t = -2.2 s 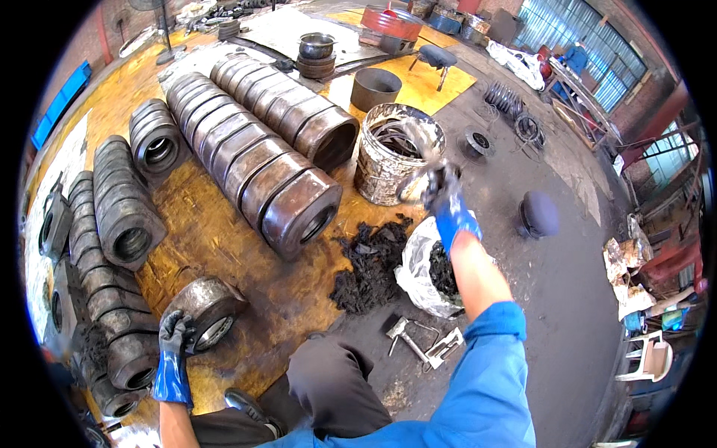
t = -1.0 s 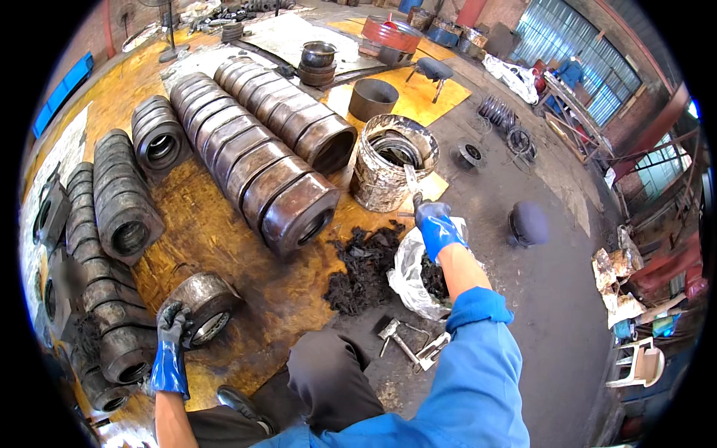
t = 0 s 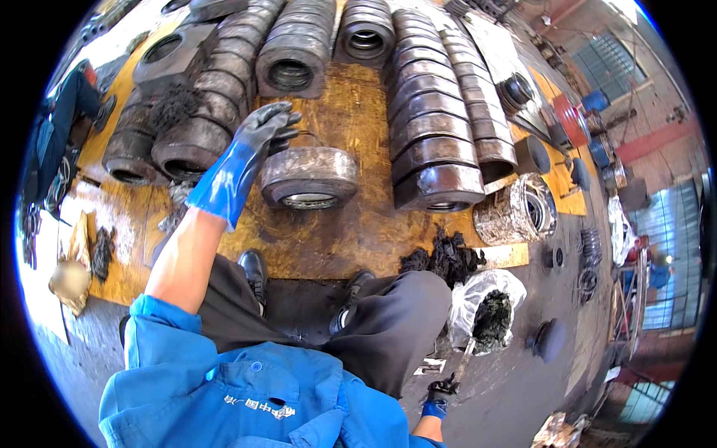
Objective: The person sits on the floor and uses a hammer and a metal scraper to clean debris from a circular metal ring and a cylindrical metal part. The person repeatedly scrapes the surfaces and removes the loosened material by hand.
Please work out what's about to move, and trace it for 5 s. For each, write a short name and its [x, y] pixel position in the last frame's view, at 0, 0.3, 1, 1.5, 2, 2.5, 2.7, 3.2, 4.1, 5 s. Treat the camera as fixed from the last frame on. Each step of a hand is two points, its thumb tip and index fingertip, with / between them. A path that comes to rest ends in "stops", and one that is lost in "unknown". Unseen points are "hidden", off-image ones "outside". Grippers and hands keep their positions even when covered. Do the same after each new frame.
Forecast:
flat metal scraper with thin rod: [463, 364] [510, 343] [363, 208] [376, 202] [343, 180] [352, 180] [323, 183] [319, 215] [346, 266] [356, 234]
right hand: [460, 386]/[454, 378] [521, 340]/[513, 334] [391, 225]/[389, 231] [408, 214]/[403, 215] [382, 179]/[381, 184] [378, 176]/[375, 179] [354, 175]/[354, 182] [345, 224]/[345, 222] [348, 267]/[353, 265] [356, 238]/[363, 239]

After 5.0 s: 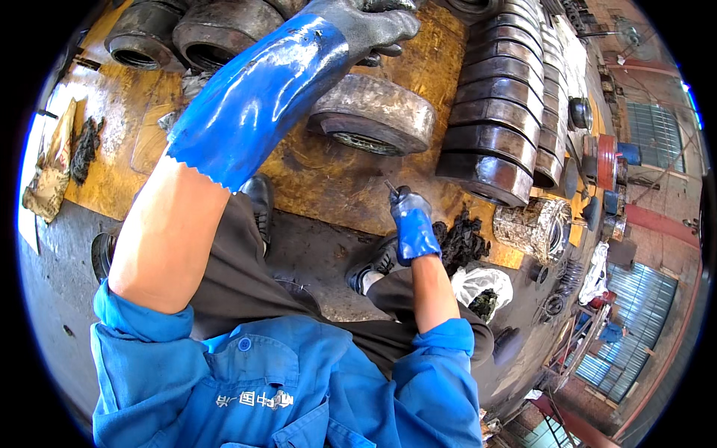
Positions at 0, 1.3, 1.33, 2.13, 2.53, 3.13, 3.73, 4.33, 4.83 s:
flat metal scraper with thin rod: [393, 192] [389, 196] [398, 192] [378, 206] [412, 194] [362, 217] [294, 159] [305, 178] [314, 179]
right hand: [393, 197]/[398, 198] [383, 200]/[388, 202] [389, 196]/[394, 198] [375, 213]/[376, 211] [411, 200]/[413, 205] [364, 228]/[369, 231] [292, 156]/[300, 152] [292, 151]/[296, 146] [300, 149]/[303, 144]

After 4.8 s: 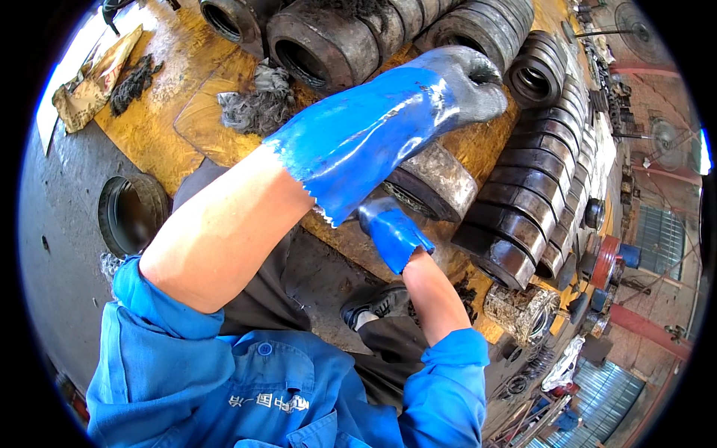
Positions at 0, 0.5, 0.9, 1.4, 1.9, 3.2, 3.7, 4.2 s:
flat metal scraper with thin rod: [354, 215] [357, 225] [349, 235] [389, 258] [519, 325] [399, 324] [438, 307] [405, 312]
left hand: [508, 120]/[502, 94] [516, 124]/[509, 99] [512, 123]/[505, 100] [508, 110]/[500, 94] [497, 129]/[496, 121] [444, 152]/[444, 143] [433, 136]/[433, 128] [437, 149]/[435, 140]
right hand: [352, 183]/[355, 179] [347, 186]/[349, 181] [359, 243]/[359, 237] [413, 276]/[406, 271] [523, 359]/[520, 351] [356, 329]/[364, 326] [422, 312]/[420, 307] [386, 316]/[380, 314]

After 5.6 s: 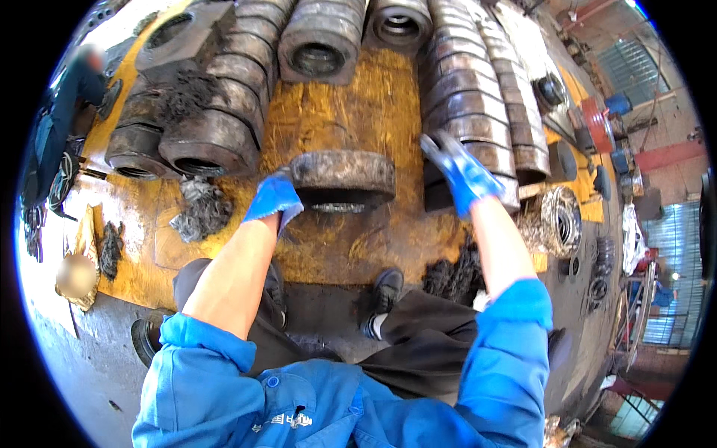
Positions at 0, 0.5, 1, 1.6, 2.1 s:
steel bearing housing with round bore: [341, 181] [335, 190] [336, 230] [324, 238] [319, 224]
left hand: [283, 179]/[286, 179] [294, 186]/[307, 187] [295, 214]/[311, 214] [270, 230]/[281, 232] [274, 199]/[282, 204]
right hand: [425, 142]/[429, 138] [361, 146]/[370, 151] [374, 218]/[378, 209] [376, 241]/[378, 242] [376, 214]/[392, 207]

